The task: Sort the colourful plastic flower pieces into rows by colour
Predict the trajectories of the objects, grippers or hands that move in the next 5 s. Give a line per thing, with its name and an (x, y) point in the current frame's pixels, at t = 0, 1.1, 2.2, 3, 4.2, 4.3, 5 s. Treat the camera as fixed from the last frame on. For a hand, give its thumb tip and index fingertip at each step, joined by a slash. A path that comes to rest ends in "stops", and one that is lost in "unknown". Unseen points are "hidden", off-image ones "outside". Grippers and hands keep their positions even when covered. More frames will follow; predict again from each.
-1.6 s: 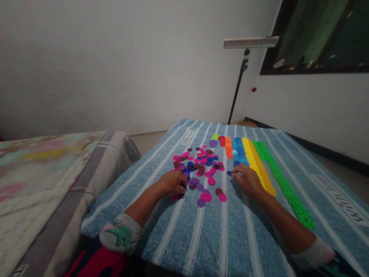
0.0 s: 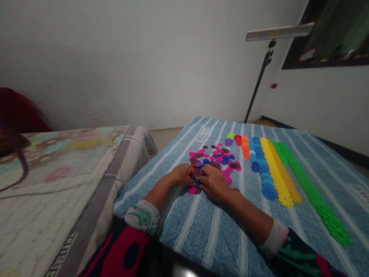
dark blue plastic flower piece: (198, 182) (252, 164) hidden hidden hidden hidden hidden
dark blue plastic flower piece: (206, 162) (206, 162) (206, 162) (205, 162) (253, 165) (253, 165) hidden
left hand: (192, 185)/(191, 183) (192, 182)/(189, 180) (193, 183)/(190, 181) (193, 183)/(191, 182) (191, 171)/(190, 174) (191, 169)/(191, 170) (197, 172)/(200, 168)
right hand: (199, 186)/(198, 183) (253, 161)/(253, 165) (251, 164)/(252, 168) (205, 161)/(207, 161) (255, 167)/(255, 169) (253, 166)/(252, 169) (207, 163)/(211, 163)

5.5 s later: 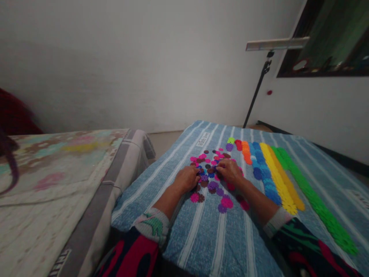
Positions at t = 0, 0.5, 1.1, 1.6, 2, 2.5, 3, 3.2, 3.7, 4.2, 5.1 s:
dark blue plastic flower piece: (215, 168) (256, 170) (256, 172) hidden hidden hidden hidden hidden hidden hidden hidden
dark blue plastic flower piece: hidden hidden hidden hidden hidden hidden hidden hidden (206, 168) (227, 164) (257, 173)
left hand: (200, 178)/(201, 176) (196, 177)/(196, 177) (195, 177)/(195, 177) (195, 178)/(195, 178) (197, 180)/(202, 173) (195, 181)/(195, 179) (197, 181)/(197, 178) (196, 181)/(196, 179) stops
right hand: (218, 167)/(217, 171) (259, 170)/(258, 172) (260, 174)/(263, 177) (249, 172)/(251, 175) (209, 172)/(209, 175) (203, 168)/(205, 169) (205, 166)/(205, 168) (203, 170)/(204, 171) (206, 171)/(206, 172) (230, 164)/(228, 166) (259, 174)/(261, 179)

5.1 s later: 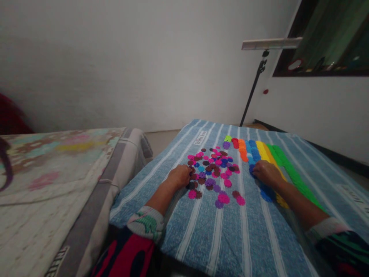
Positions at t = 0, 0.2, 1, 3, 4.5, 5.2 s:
left hand: (190, 176)/(191, 177) (190, 177)/(191, 178) (192, 179)/(194, 178) (194, 178)/(196, 178) (195, 172)/(194, 177) (212, 181)/(214, 184)
right hand: (255, 171)/(256, 176) (246, 170)/(247, 173) (206, 174)/(207, 178) unknown

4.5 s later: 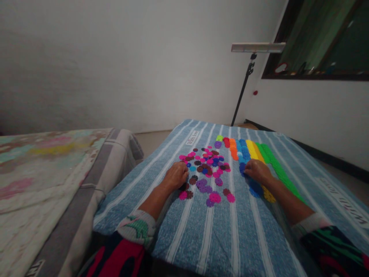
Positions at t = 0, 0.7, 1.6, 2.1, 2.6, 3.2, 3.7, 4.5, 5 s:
dark blue plastic flower piece: hidden (206, 180) (245, 175) hidden hidden hidden hidden hidden hidden
dark blue plastic flower piece: hidden hidden hidden hidden hidden (188, 166) (188, 168) (240, 175) (248, 176)
left hand: (186, 173)/(186, 178) (203, 182)/(205, 184) (189, 172)/(191, 177) (180, 169)/(183, 172) unknown
right hand: (245, 171)/(245, 173) (208, 180)/(205, 184) (248, 173)/(247, 175) (244, 173)/(244, 176) (209, 173)/(208, 176) (189, 168)/(190, 167) (193, 167)/(191, 168) (241, 174)/(243, 177) (250, 175)/(250, 178)

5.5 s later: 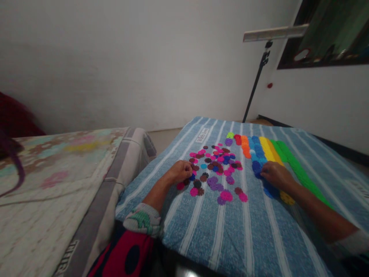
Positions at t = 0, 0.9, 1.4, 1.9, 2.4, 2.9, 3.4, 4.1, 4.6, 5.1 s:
dark blue plastic flower piece: (192, 177) (206, 178) (230, 175) (258, 175) hidden hidden hidden hidden hidden hidden
dark blue plastic flower piece: hidden hidden (216, 168) (216, 168) (216, 168) (215, 168) (218, 168) (259, 175) hidden hidden
right hand: (262, 173)/(262, 176) (208, 180)/(205, 181) (232, 173)/(230, 178) (260, 173)/(259, 176) (258, 172)/(261, 175) (214, 169)/(215, 168) (221, 166)/(220, 171) (261, 172)/(259, 176) (256, 171)/(256, 173) (227, 162)/(228, 163)

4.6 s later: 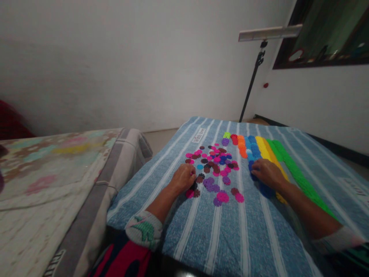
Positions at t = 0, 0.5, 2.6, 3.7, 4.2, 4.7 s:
dark blue plastic flower piece: hidden hidden (222, 158) (255, 177) (254, 178) hidden
right hand: (253, 171)/(252, 173) (223, 162)/(225, 164) (223, 158)/(224, 158) (257, 173)/(257, 176) (253, 174)/(252, 175) (229, 156)/(230, 158)

